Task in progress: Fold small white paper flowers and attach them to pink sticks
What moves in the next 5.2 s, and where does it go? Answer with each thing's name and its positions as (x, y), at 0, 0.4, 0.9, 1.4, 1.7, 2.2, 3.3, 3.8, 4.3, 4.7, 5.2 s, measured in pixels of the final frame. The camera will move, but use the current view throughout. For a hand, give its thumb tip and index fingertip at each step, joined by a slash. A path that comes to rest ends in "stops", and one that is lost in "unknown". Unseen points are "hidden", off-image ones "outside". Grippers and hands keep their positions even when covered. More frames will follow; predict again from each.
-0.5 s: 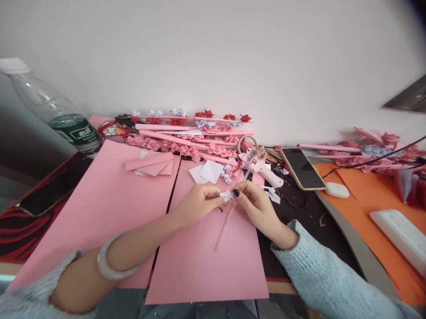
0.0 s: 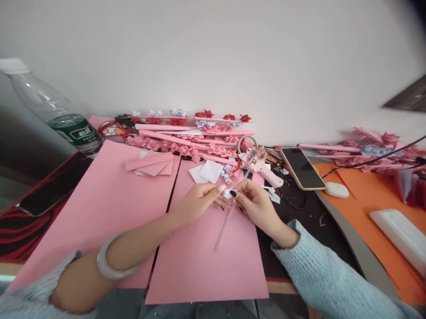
small white folded paper flower: (228, 193) (227, 192) (227, 193) (226, 197) (226, 194) (226, 195) (225, 201) (227, 199) (226, 193) stops
left hand: (226, 187)/(230, 195) (224, 190)/(229, 195) (226, 195)/(226, 196) (224, 199)/(219, 202) (222, 197)/(219, 201) (227, 195)/(221, 188) (232, 208)/(231, 191) (231, 199)/(228, 200) (228, 194)/(226, 195) stops
right hand: (234, 192)/(235, 194) (233, 191)/(235, 192) (231, 193)/(235, 195) (229, 198)/(235, 200) (229, 197)/(234, 199) (232, 193)/(236, 199) (234, 200)/(235, 210) (234, 195)/(235, 204) (237, 193)/(226, 184) (236, 194)/(226, 187) (234, 192)/(231, 194)

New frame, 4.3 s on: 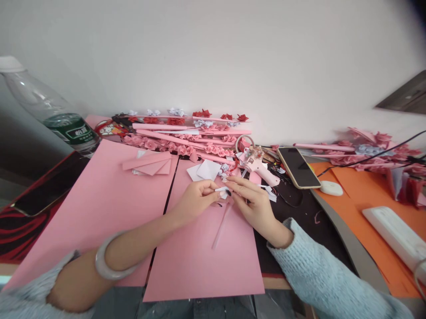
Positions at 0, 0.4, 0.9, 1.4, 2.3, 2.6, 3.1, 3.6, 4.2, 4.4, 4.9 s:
small white folded paper flower: (223, 191) (223, 192) (224, 193) (222, 191) (225, 198) (226, 202) (224, 193) (224, 192) (224, 196) (226, 199) (228, 200)
left hand: (225, 193)/(223, 194) (227, 193)/(225, 194) (226, 192)/(226, 195) (222, 187)/(224, 191) (228, 201)/(229, 201) (230, 204)/(227, 207) (228, 196)/(228, 200) (225, 195)/(227, 199) (227, 196)/(227, 203) (228, 198)/(227, 206) (229, 200)/(227, 206)
right hand: (234, 192)/(223, 183) (233, 192)/(223, 186) (231, 191)/(228, 193) (237, 196)/(223, 192) (231, 195)/(232, 196) (231, 196)/(238, 208) (234, 195)/(220, 185) (234, 195)/(221, 182) (233, 195)/(221, 191) (231, 195)/(224, 198) (238, 192)/(224, 197)

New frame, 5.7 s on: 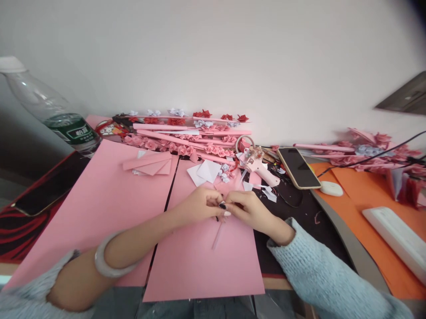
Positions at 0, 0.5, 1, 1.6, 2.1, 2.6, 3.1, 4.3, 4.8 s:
small white folded paper flower: (225, 210) (221, 196) (221, 195) (223, 198) (222, 197) (226, 203) (226, 205) (225, 192) (224, 192)
left hand: (229, 214)/(226, 212) (227, 198)/(220, 201) (228, 197)/(221, 200) (228, 200)/(220, 203) (229, 202)/(222, 203) (232, 207)/(228, 210) (232, 210)/(227, 213) (224, 194)/(229, 195) (225, 191)/(229, 194)
right hand: (226, 202)/(232, 212) (237, 189)/(228, 193) (237, 189)/(231, 200) (236, 193)/(222, 199) (232, 199)/(222, 203) (233, 196)/(230, 198) (230, 199)/(233, 208) (230, 193)/(236, 203) (235, 192)/(225, 187)

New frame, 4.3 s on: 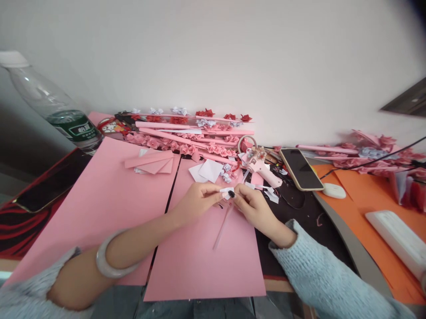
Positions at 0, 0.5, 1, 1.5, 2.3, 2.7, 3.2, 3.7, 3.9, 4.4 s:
small white folded paper flower: (227, 192) (227, 192) (224, 192) (223, 190) (229, 205) (229, 205) (229, 202) (229, 203) (229, 200) (229, 197)
left hand: (226, 195)/(231, 195) (227, 191)/(232, 194) (225, 188)/(228, 193) (227, 191)/(229, 192) (232, 206)/(230, 214) (234, 207)/(230, 214) (232, 204)/(230, 212) (234, 205)/(231, 213) (232, 201)/(231, 209) (230, 200)/(232, 205)
right hand: (233, 194)/(238, 204) (237, 193)/(228, 188) (237, 201)/(225, 189) (241, 200)/(224, 186) (229, 198)/(223, 198) (235, 198)/(226, 203) (240, 193)/(227, 198) (232, 195)/(237, 207) (234, 190)/(233, 199) (234, 192)/(229, 197)

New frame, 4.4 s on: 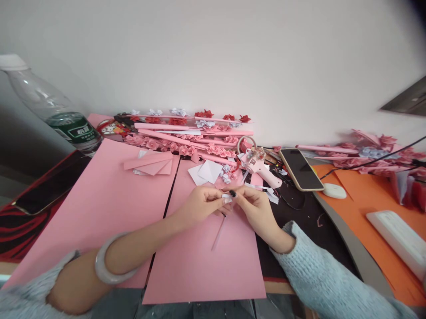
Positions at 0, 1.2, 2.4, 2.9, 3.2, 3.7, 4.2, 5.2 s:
small white folded paper flower: (228, 198) (228, 206) (227, 196) (227, 186) (227, 179) (227, 168) (226, 160) (224, 165)
left hand: (229, 201)/(231, 206) (231, 208)/(228, 214) (224, 196)/(227, 201) unknown
right hand: (233, 192)/(228, 198) (230, 200)/(233, 211) (232, 195)/(229, 202) unknown

